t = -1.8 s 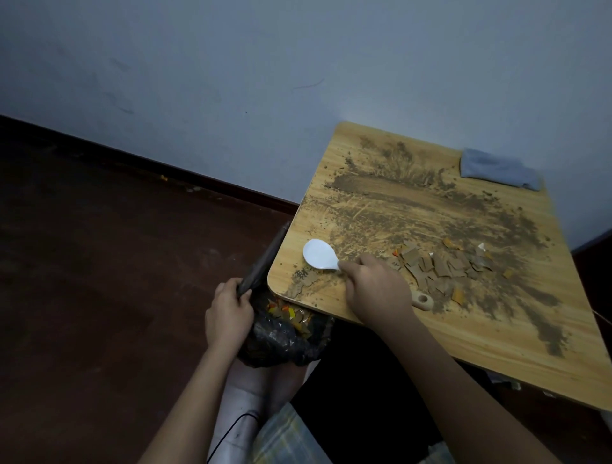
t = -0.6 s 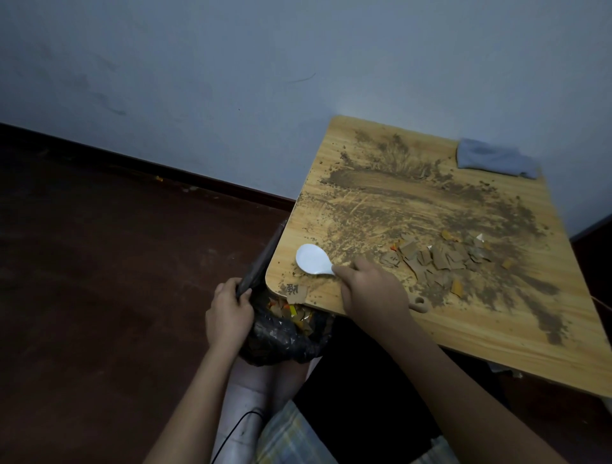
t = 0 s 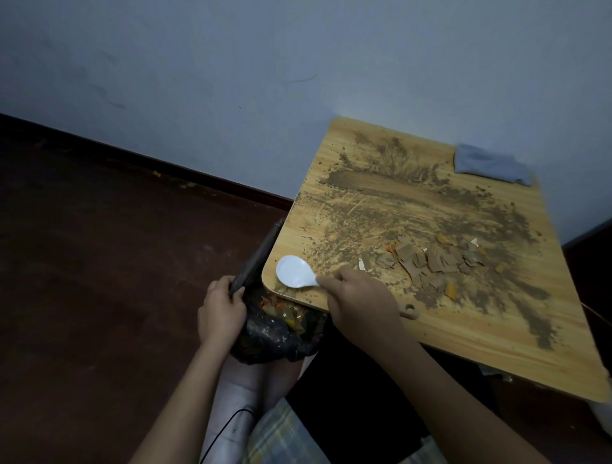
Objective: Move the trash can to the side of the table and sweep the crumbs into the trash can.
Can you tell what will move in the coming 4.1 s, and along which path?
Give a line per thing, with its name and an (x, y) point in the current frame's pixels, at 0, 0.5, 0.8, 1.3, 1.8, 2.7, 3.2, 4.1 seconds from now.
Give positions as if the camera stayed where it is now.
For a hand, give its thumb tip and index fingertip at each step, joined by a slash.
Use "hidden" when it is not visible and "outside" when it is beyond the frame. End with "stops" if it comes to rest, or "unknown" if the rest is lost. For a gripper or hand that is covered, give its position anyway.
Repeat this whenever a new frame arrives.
white brush with wooden handle: (333, 287) (342, 245) (345, 247) (349, 248) stops
trash can with black liner: (276, 311) (261, 296) (254, 293) (237, 278) (171, 214) (358, 106) (468, 158) (517, 155)
left hand: (238, 288)/(237, 282) (226, 285)/(226, 279) (213, 288)/(214, 281) (187, 282)/(184, 278) (117, 227)/(110, 224) (325, 72)/(308, 91) (414, 130)/(442, 121) (491, 166)/(517, 148)
right hand: (334, 296)/(318, 282) (342, 243)/(331, 229) (346, 245)/(338, 230) (308, 235)/(302, 222) (245, 217)/(242, 203) (404, 146)/(394, 138) (549, 178)/(538, 166) (580, 159)/outside

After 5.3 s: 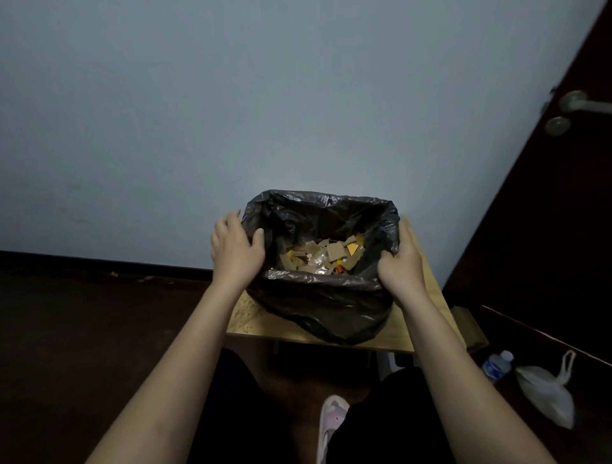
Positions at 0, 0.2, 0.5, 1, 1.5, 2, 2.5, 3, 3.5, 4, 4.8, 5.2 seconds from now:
trash can with black liner: (321, 260) (328, 277) (332, 307) (324, 344) (317, 379) (313, 387) (313, 392) (312, 391) (310, 393) (312, 396) (312, 389) (314, 389)
left hand: (258, 230)/(240, 212) (266, 239)/(257, 239) (272, 258)/(266, 253) (264, 302)/(254, 297) (259, 344)/(248, 331) (258, 366)/(250, 360) (259, 368)/(253, 363) (259, 356)/(249, 360) (257, 357)/(247, 365) (262, 362)/(251, 371) (262, 355)/(251, 363) (264, 356)/(252, 364)
right hand: (386, 251)/(397, 217) (392, 270)/(403, 236) (391, 290)/(402, 259) (380, 323)/(395, 303) (371, 361)/(383, 345) (363, 383)/(373, 363) (363, 387)/(372, 364) (361, 376)/(368, 361) (360, 379)/(368, 360) (361, 377)/(360, 367) (307, 404)/(315, 386) (318, 453)/(317, 432)

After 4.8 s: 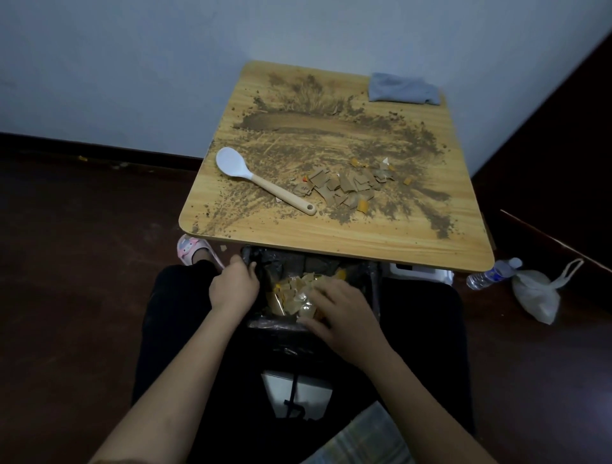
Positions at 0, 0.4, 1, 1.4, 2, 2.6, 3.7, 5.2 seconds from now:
white brush with wooden handle: (263, 183) (263, 183) (263, 183) (263, 183) (263, 183) (263, 180) (366, 168) (318, 170)
trash can with black liner: (308, 297) (310, 298) (308, 292) (304, 292) (300, 293) (294, 289) (304, 289) (299, 286)
pile of cardboard scraps and crumbs: (341, 185) (341, 185) (341, 185) (341, 185) (341, 185) (341, 185) (333, 188) (322, 202)
left hand: (250, 261)/(238, 268) (252, 262)/(238, 269) (298, 304)/(299, 294) (294, 318)/(298, 307) (291, 303)/(296, 300) (283, 300)/(289, 300) (285, 298)/(290, 298) (280, 298)/(287, 296)
right hand: (301, 319)/(311, 299) (312, 360)/(311, 342) (309, 320)/(309, 312) (316, 349)/(319, 337) (310, 265)/(316, 267) (263, 177)/(271, 171) (370, 168)/(365, 169) (318, 178)/(308, 169)

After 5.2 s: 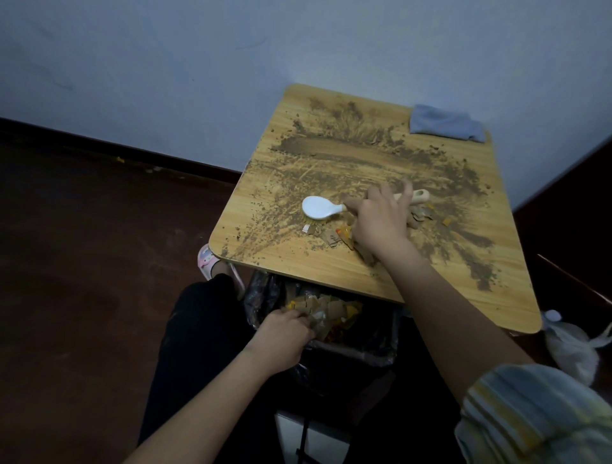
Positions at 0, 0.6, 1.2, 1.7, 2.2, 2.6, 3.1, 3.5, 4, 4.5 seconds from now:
white brush with wooden handle: (356, 204) (357, 221) (362, 243) (377, 265) (380, 214) (392, 222) (392, 241) (390, 245) (383, 268) (414, 248)
pile of cardboard scraps and crumbs: (356, 237) (350, 239) (377, 222) (383, 229) (362, 239) (366, 248) (378, 243) (378, 241) (394, 229) (400, 224)
right hand: (355, 212)/(345, 202) (359, 229)/(348, 221) (374, 253)/(355, 239) (389, 278)/(370, 265) (384, 225)/(372, 215) (395, 227)/(382, 213) (397, 252)/(381, 236) (394, 253)/(378, 239) (393, 283)/(375, 268) (418, 255)/(402, 237)

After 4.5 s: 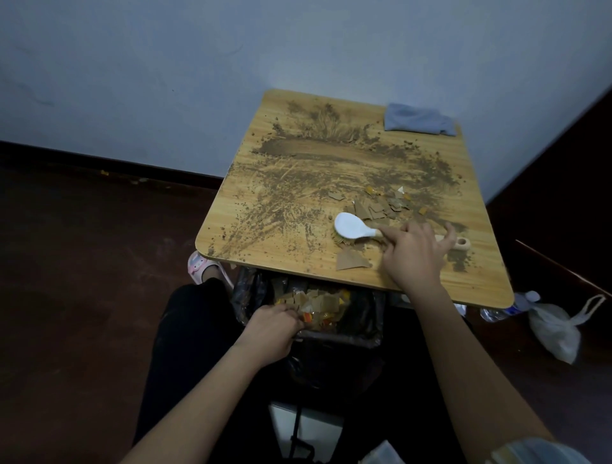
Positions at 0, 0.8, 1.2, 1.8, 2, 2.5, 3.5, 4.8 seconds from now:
white brush with wooden handle: (390, 234) (400, 256) (396, 254) (383, 249) (381, 256) (385, 264) (377, 207) (395, 215)
pile of cardboard scraps and crumbs: (375, 212) (371, 215) (373, 214) (373, 213) (372, 212) (374, 213) (360, 217) (358, 236)
left hand: (294, 327)/(301, 322) (295, 326)/(303, 322) (296, 326)/(303, 322) (300, 330)/(304, 323) (299, 328)/(304, 324) (299, 327)/(304, 323) (286, 362)/(291, 349) (298, 337)/(299, 333)
right hand: (394, 241)/(379, 226) (404, 269)/(394, 255) (400, 262)/(388, 249) (386, 263)/(377, 251) (384, 270)/(375, 258) (392, 270)/(380, 262) (380, 213)/(369, 205) (400, 224)/(385, 210)

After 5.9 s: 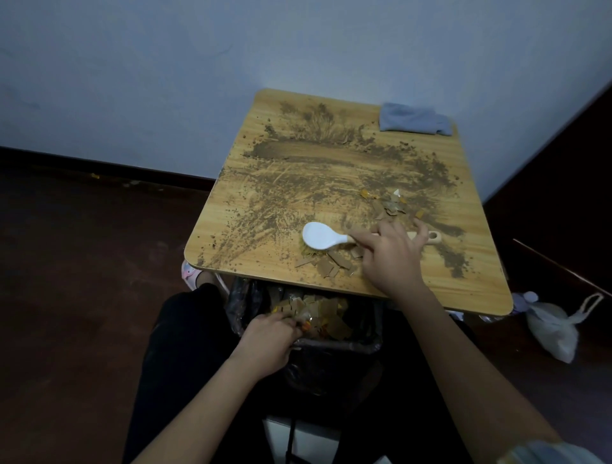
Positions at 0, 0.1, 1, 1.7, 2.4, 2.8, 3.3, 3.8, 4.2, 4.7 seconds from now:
white brush with wooden handle: (361, 238) (374, 235) (378, 281) (351, 240) (373, 264) (376, 232) (380, 269) (395, 244) (393, 226) (396, 232)
pile of cardboard scraps and crumbs: (339, 258) (341, 258) (367, 238) (381, 214) (374, 228) (366, 239) (372, 232) (372, 245) (365, 244) (360, 254)
right hand: (365, 243)/(350, 231) (375, 240)/(363, 227) (392, 298)/(372, 280) (358, 252)/(340, 233) (383, 280)/(366, 261) (373, 244)/(366, 228) (389, 281)/(373, 268) (400, 250)/(386, 234) (398, 232)/(383, 219) (399, 237)/(385, 223)

